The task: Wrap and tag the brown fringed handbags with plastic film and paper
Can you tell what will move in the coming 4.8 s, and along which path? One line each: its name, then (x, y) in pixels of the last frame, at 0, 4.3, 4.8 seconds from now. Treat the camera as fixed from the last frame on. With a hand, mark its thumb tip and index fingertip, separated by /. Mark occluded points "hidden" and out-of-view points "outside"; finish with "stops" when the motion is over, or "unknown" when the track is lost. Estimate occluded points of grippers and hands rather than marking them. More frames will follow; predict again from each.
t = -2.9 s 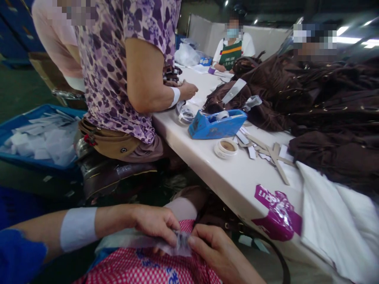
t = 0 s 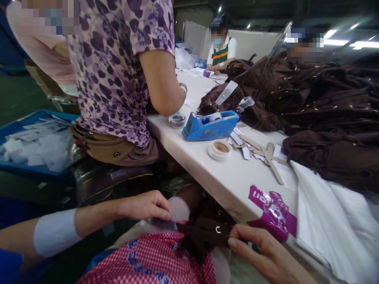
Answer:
brown handbag with long strap: (206, 227) (144, 262) hidden
long translucent plastic film sleeve: (157, 226) (110, 237) hidden
left hand: (169, 223)/(170, 228) (139, 219)/(136, 228) unknown

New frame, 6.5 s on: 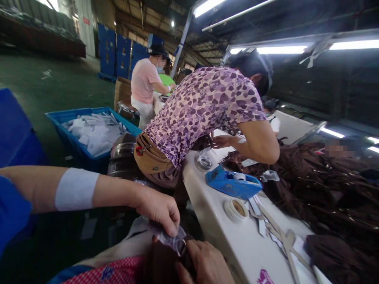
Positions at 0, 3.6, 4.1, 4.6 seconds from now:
brown handbag with long strap: (167, 262) (193, 263) outside outside
long translucent plastic film sleeve: (163, 234) outside outside outside
left hand: (173, 244)/(170, 240) (200, 221)/(194, 216) outside (192, 213)/(202, 204)

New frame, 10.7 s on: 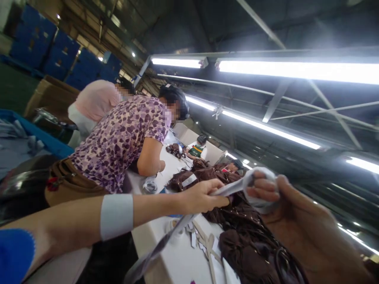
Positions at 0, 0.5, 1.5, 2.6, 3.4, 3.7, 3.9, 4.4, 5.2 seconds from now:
brown handbag with long strap: (115, 264) outside outside outside outside outside outside outside outside
long translucent plastic film sleeve: (234, 188) (198, 186) (175, 208) (181, 196) (195, 177) (199, 169) (195, 176) (195, 184) (162, 235)
left hand: (232, 205)/(227, 201) (181, 211)/(189, 210) (166, 218)/(169, 217) (167, 222)/(169, 218) (167, 204)/(168, 207) (181, 195)/(180, 199) (172, 210)/(173, 209) (139, 231)/(156, 223) (151, 246)/(146, 250)
right hand: (267, 179)/(250, 178) (216, 174)/(207, 167) (182, 213)/(184, 213) (199, 182)/(193, 189) (212, 167)/(201, 159) (224, 157)/(213, 148) (218, 160)/(209, 153) (231, 166)/(208, 159) (169, 240)/(181, 254)

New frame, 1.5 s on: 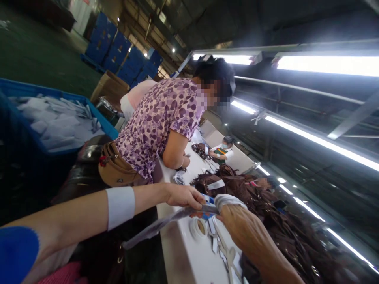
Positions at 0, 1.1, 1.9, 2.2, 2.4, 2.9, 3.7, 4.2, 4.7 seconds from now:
brown handbag with long strap: (104, 260) (121, 262) (137, 261) (142, 248) (136, 255) (138, 251) (115, 273) outside (130, 264)
long translucent plastic film sleeve: (210, 207) (220, 199) (239, 184) (249, 178) (244, 184) (250, 193) (199, 228) (212, 235) (211, 230)
left hand: (204, 214)/(204, 214) (204, 218)/(204, 215) (202, 201)/(203, 204) (220, 197)/(218, 200) (213, 210)/(211, 208) (181, 218)/(196, 216) (195, 236)/(187, 236) (187, 238)/(190, 240) (197, 222)/(194, 220)
right hand: (216, 214)/(216, 215) (241, 190)/(237, 196) (265, 180)/(251, 168) (288, 173)/(276, 159) (280, 175)/(269, 164) (316, 189)/(269, 170) (203, 235)/(213, 252) (213, 220)/(212, 258) (230, 222)/(222, 228)

